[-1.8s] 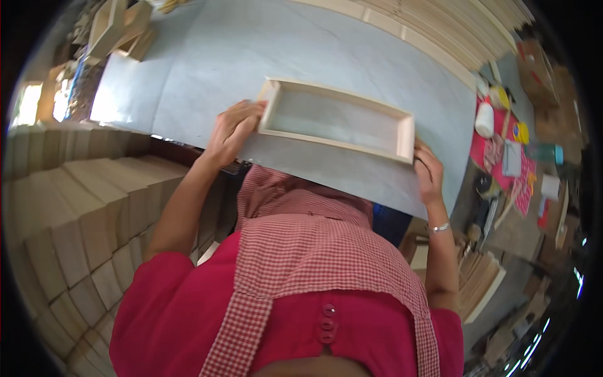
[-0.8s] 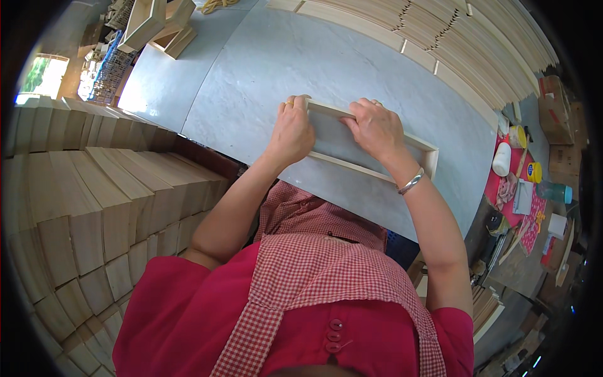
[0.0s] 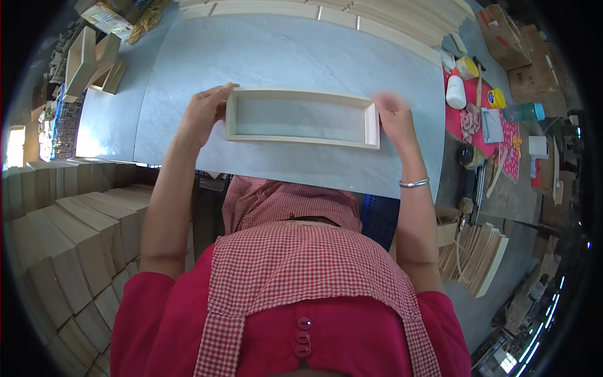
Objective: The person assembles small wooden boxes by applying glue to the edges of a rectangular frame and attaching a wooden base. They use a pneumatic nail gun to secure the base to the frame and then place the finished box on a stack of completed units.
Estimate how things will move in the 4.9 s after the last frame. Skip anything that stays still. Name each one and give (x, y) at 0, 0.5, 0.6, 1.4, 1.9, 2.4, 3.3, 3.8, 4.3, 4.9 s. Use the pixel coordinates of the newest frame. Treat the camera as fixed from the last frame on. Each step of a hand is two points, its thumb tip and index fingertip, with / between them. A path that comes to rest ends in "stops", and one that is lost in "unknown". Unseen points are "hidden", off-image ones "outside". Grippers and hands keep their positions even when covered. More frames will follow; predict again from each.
rectangular wooden frame: (302, 118) (300, 121) (302, 119) (290, 119) (293, 119) (292, 118) (320, 115) (320, 116) (321, 116) (338, 121)
left hand: (229, 84)/(239, 89) (227, 88)/(228, 89) (230, 88)/(215, 77) (361, 154)/(351, 149) (352, 157)/(372, 134) (317, 152)/(322, 119) (250, 145)/(239, 85) (256, 139)/(252, 82) (255, 139)/(254, 82) (240, 160)/(256, 101)
right hand: (374, 94)/(377, 104) (373, 94)/(373, 106) (380, 100)/(377, 111) (363, 137)/(366, 137) (368, 147)/(369, 152) (370, 152)/(374, 144) (391, 149)/(407, 99) (384, 155)/(391, 98) (387, 155)/(395, 96) (397, 150)/(405, 87)

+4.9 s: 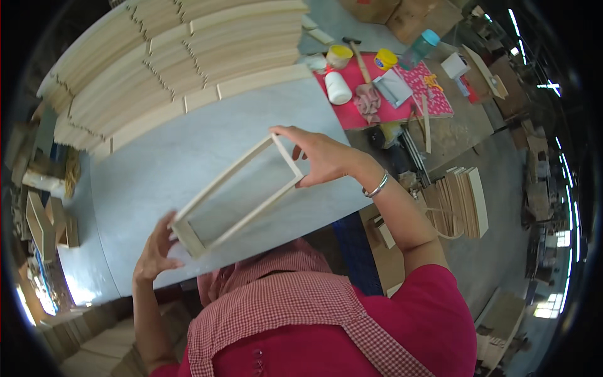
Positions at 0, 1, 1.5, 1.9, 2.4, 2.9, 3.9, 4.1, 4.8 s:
rectangular wooden frame: (237, 196) (145, 175) (142, 162) (147, 164) (150, 162) (137, 171) (184, 165) (178, 163) (165, 202)
yellow-handled pliers: hidden hidden hidden (386, 144) (222, 197) (212, 203) (211, 171) (218, 186) (423, 141)
left hand: (185, 266)/(176, 211) (158, 232)/(158, 203) (170, 203)/(152, 177) (176, 201)/(152, 173) (177, 206)/(148, 175) (181, 217)/(147, 178) (207, 224)/(177, 203) (204, 222)/(173, 199) (173, 227)/(183, 223)
right hand: (298, 187)/(273, 130) (400, 103)/(405, 102) (422, 129)/(426, 128) (374, 147)/(377, 125) (248, 204)/(237, 183) (238, 204)/(238, 194) (225, 192)/(233, 190) (233, 201)/(243, 195) (412, 149)/(424, 145)

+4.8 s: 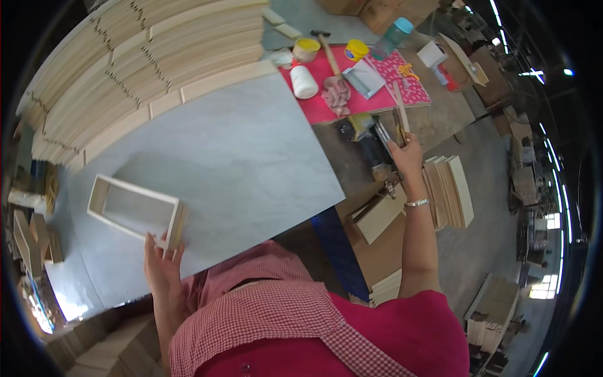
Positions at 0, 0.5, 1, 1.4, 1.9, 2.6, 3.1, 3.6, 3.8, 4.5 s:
rectangular wooden frame: (137, 211) (152, 210) (170, 188) (167, 189) (166, 196) stops
yellow-handled pliers: (400, 132) (395, 94) hidden hidden hidden hidden hidden hidden hidden hidden
left hand: (146, 235)/(157, 231) (169, 232)/(179, 234) (231, 217)/(230, 213) (227, 195)/(210, 191) (227, 197)/(211, 186) (222, 190)/(220, 158) (223, 191)/(219, 160) (114, 199)/(120, 199) (115, 197)/(123, 197) (124, 237)/(122, 227)
right hand: (389, 142)/(402, 136) (386, 101)/(396, 103) (271, 161)/(268, 149) (232, 189)/(232, 177) (230, 165)/(231, 166) (222, 168)/(224, 172) (226, 167)/(225, 169) (209, 140)/(217, 148) (212, 139)/(217, 147) (223, 180)/(229, 180)

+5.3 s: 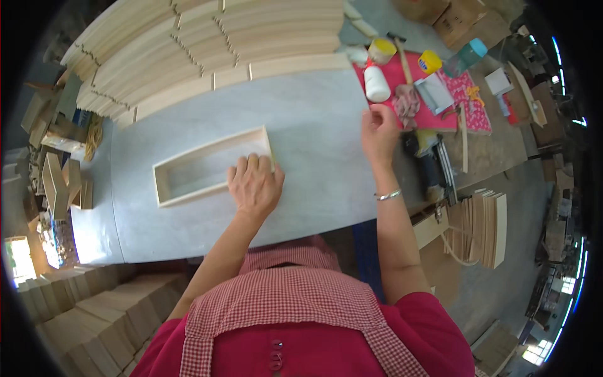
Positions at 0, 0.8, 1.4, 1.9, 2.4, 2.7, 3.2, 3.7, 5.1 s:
rectangular wooden frame: (213, 167) (232, 159) stops
white glue bottle with red nozzle: (376, 82) (392, 91) (214, 182) (203, 177) (198, 152) (218, 147) (260, 133) (316, 124) (214, 201)
left hand: (276, 165)/(266, 171) (253, 181)/(244, 167) (272, 210)/(258, 186) (273, 210)/(260, 187) (271, 211)/(256, 185) (272, 211)/(258, 184) (269, 212)/(255, 186) (267, 212)/(253, 185) (270, 217)/(264, 197)
right hand: (362, 111)/(373, 107) (395, 95)/(406, 92) (216, 189)/(222, 151) (208, 182)/(210, 149) (198, 157)/(206, 125) (218, 152)/(228, 119) (261, 137)/(279, 106) (317, 127)/(338, 101) (220, 205)/(231, 170)

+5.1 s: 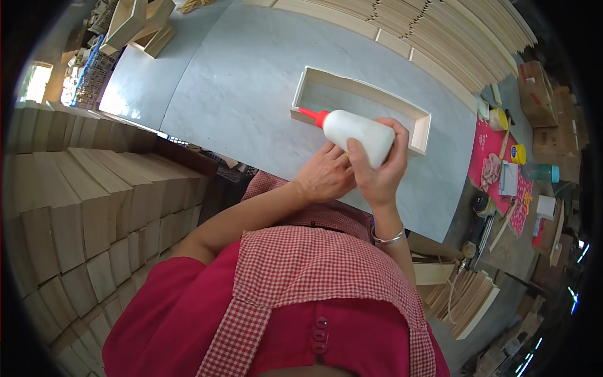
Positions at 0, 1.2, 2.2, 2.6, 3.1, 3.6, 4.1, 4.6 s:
rectangular wooden frame: (362, 108) (362, 108) (362, 108) (362, 108) (362, 118) (350, 132) (350, 133) (360, 141)
white glue bottle with red nozzle: (356, 135) (442, 187) (490, 146) (486, 128) (486, 134) stops
left hand: (356, 180)/(365, 160) (355, 176)/(361, 154) (353, 179)/(368, 162) (368, 136)/(378, 120) (382, 146)/(381, 139) (355, 164)/(356, 157) (350, 161)/(359, 149) (360, 126)/(369, 105)
right hand: (349, 141)/(381, 120) (438, 188)/(462, 183) (483, 148)/(496, 159) (477, 128)/(488, 133) (406, 163)/(427, 157) (471, 166)/(479, 162) (486, 156)/(487, 159) (412, 280)/(411, 294)

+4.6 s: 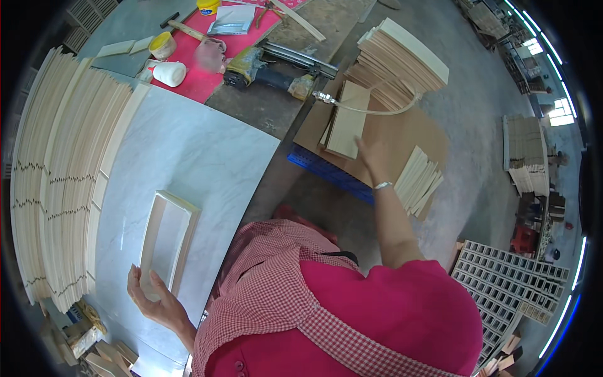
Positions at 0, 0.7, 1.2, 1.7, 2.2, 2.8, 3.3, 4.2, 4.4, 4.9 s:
thin wooden base board: (349, 120) (374, 123) (285, 13) (155, 260) (158, 264) (160, 264) (163, 252) (162, 255) (162, 255) (158, 248)
left hand: (149, 274)/(133, 267) (161, 286)/(140, 279) (156, 307)/(140, 310) (177, 307)/(169, 306) (173, 306)/(170, 307) (173, 308)/(172, 309) (173, 309)/(171, 311) (173, 311)/(172, 312) (173, 312)/(172, 313) (174, 305)/(172, 307)
right hand: (356, 141)/(375, 141) (358, 144)/(381, 143) (322, 116)/(340, 48) (176, 224)/(121, 232) (187, 222)/(137, 226) (191, 220)/(146, 225) (204, 194)/(201, 189) (200, 213)/(203, 202) (205, 207)/(204, 201) (194, 190)/(195, 187)

